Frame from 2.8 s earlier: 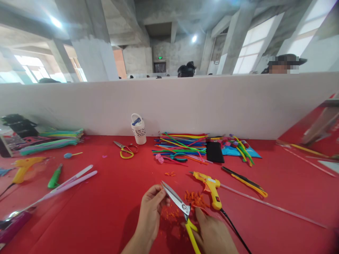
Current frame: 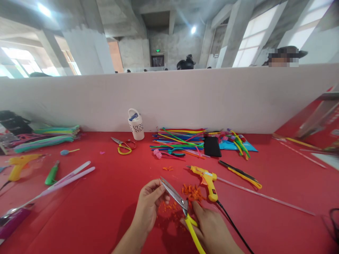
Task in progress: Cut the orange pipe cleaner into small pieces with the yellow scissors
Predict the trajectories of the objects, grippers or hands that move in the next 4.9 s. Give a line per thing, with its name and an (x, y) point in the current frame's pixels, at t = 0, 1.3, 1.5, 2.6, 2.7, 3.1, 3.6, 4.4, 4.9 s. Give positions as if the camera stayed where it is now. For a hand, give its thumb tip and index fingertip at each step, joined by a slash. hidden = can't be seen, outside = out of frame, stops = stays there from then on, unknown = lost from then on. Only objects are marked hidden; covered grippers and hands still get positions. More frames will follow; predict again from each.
large yellow-handled scissors: (187, 214) (194, 200) (199, 196) (200, 183) (198, 182) (207, 184) (201, 190) (189, 209) (189, 214)
short orange pipe cleaner piece: (161, 182) (186, 207) (191, 201) hidden hidden hidden hidden hidden hidden
short orange pipe cleaner piece: (165, 169) (165, 169) (165, 169) (165, 169) (165, 169) (165, 169) (165, 173) (163, 183) (162, 182)
left hand: (166, 185)/(166, 188) (187, 210)/(188, 215) (183, 205)/(181, 217) (174, 196)/(174, 200) (172, 195)/(174, 194) (164, 179)/(166, 180) (178, 171)/(177, 165) (166, 187)/(165, 188) (165, 186)/(165, 189)
right hand: (184, 217)/(192, 218) (184, 206)/(188, 210) (189, 202)/(193, 207) (202, 191)/(205, 194) (204, 191)/(206, 193) (206, 190)/(207, 194) (203, 195)/(205, 199) (188, 214)/(195, 213) (188, 217)/(194, 217)

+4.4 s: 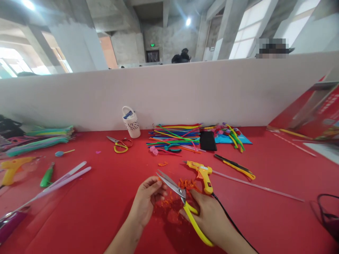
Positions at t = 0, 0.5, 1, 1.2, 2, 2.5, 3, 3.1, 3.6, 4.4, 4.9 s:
large yellow-handled scissors: (185, 202) (185, 207) (184, 209) (184, 209) (184, 207) (192, 190) (190, 191) (188, 192) (186, 192) (185, 201) (182, 207)
short orange pipe cleaner piece: (159, 179) (158, 178) (157, 179) (157, 179) (156, 178) (176, 199) (181, 203) (180, 202) (166, 196) (162, 181) (158, 177)
left hand: (162, 183)/(161, 184) (160, 182)/(161, 184) (159, 182)/(160, 184) (160, 183)/(159, 185) (159, 182)/(158, 185) (176, 199)/(176, 202) (183, 207)/(183, 206) (182, 206)/(182, 206) (171, 199)/(174, 199) (164, 185)/(161, 184) (160, 181)/(159, 180)
right hand: (184, 208)/(191, 206) (184, 210)/(190, 210) (182, 213)/(189, 211) (182, 212)/(188, 211) (183, 211)/(191, 213) (180, 196)/(180, 197) (182, 199)/(185, 203) (182, 200)/(187, 204) (185, 203)/(189, 204) (182, 208)/(192, 205) (181, 212)/(188, 208)

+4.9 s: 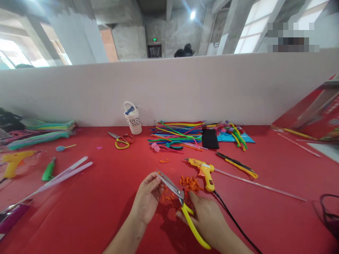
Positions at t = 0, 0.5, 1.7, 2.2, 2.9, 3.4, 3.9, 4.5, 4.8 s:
large yellow-handled scissors: (183, 204) (184, 204) (185, 205) (185, 205) (196, 187) (192, 189) (192, 196) (184, 203) (183, 203)
short orange pipe cleaner piece: (159, 174) (159, 174) (158, 175) (158, 174) (183, 199) (183, 200) (169, 182) (162, 175) (161, 174)
left hand: (161, 178)/(161, 177) (164, 182)/(165, 182) (160, 179)/(161, 178) (160, 178)/(161, 179) (184, 202)/(185, 204) (185, 205)/(186, 203) (170, 183)/(170, 185) (164, 181)/(165, 181) (162, 180)/(164, 182)
right hand: (182, 209)/(189, 205) (183, 209)/(189, 206) (182, 207)/(191, 208) (182, 208)/(192, 208) (185, 193)/(185, 198) (182, 194)/(187, 201) (186, 202)/(197, 206) (183, 206)/(190, 207) (183, 207)/(190, 208)

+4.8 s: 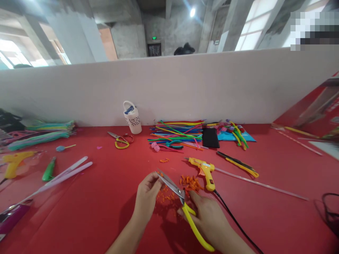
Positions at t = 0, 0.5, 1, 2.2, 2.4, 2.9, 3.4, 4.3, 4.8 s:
large yellow-handled scissors: (184, 202) (183, 205) (183, 204) (196, 186) (196, 187) (192, 188) (188, 192) (183, 203) (182, 203)
short orange pipe cleaner piece: (161, 174) (159, 174) (157, 173) (180, 193) (184, 200) (179, 196) (182, 200) (157, 175) (157, 175)
left hand: (162, 180)/(164, 182) (161, 177)/(162, 178) (161, 178)/(161, 179) (181, 196)/(181, 199) (185, 203)/(186, 204) (181, 197)/(182, 200) (181, 201)/(183, 202) (160, 179)/(159, 181) (160, 178)/(161, 179)
right hand: (183, 207)/(191, 208) (181, 206)/(187, 205) (181, 205)/(189, 206) (184, 192)/(185, 195) (184, 193)/(186, 198) (188, 199)/(193, 200) (186, 197)/(193, 202) (184, 206)/(190, 202) (184, 206)/(189, 204)

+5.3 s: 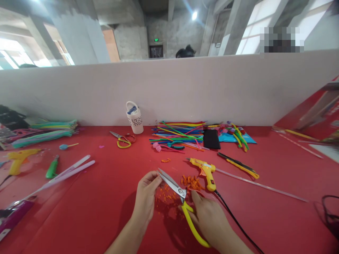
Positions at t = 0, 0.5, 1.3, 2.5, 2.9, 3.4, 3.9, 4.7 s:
large yellow-handled scissors: (184, 202) (184, 202) (189, 191) (190, 193) (202, 184) (199, 184) (194, 188) (210, 175)
short orange pipe cleaner piece: (159, 174) (159, 173) (181, 198) (184, 196) (192, 190) (182, 194) (186, 197) hidden
left hand: (162, 177)/(163, 177) (162, 177)/(163, 178) (180, 200)/(185, 202) (185, 197)/(186, 204) (180, 191)/(178, 206) (184, 197)/(181, 201) (184, 200)/(179, 205) (162, 172)/(163, 172)
right hand: (187, 205)/(191, 202) (187, 206)/(192, 205) (185, 195)/(192, 199) (186, 202)/(189, 203) (191, 191)/(194, 194) (189, 190)/(189, 191) (189, 193)/(192, 196) (209, 181)/(211, 185)

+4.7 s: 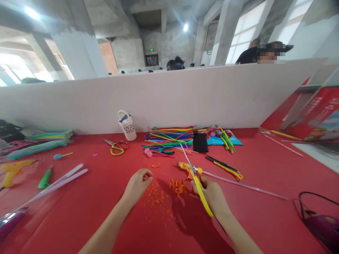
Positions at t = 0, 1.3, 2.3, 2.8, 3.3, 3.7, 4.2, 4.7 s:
large yellow-handled scissors: (195, 178) (174, 200) (172, 207) (172, 209) (171, 209) (171, 208) (181, 188) (178, 192)
short orange pipe cleaner piece: (155, 167) (153, 181) (148, 178) (147, 178) (146, 178) (147, 179) (167, 196) (169, 199)
left hand: (150, 177)/(152, 177) (154, 182)/(154, 184) (151, 183)/(151, 181) (151, 183)/(150, 181) (151, 183)/(151, 181) (150, 182)/(150, 181) (167, 202)/(167, 202) (172, 203)/(171, 205)
right hand: (194, 184)/(196, 187) (171, 207)/(181, 207) (172, 210)/(177, 207) (171, 211)/(177, 210) (169, 211)/(175, 211) (170, 209)/(177, 211) (169, 193)/(169, 198) (169, 196)/(174, 201)

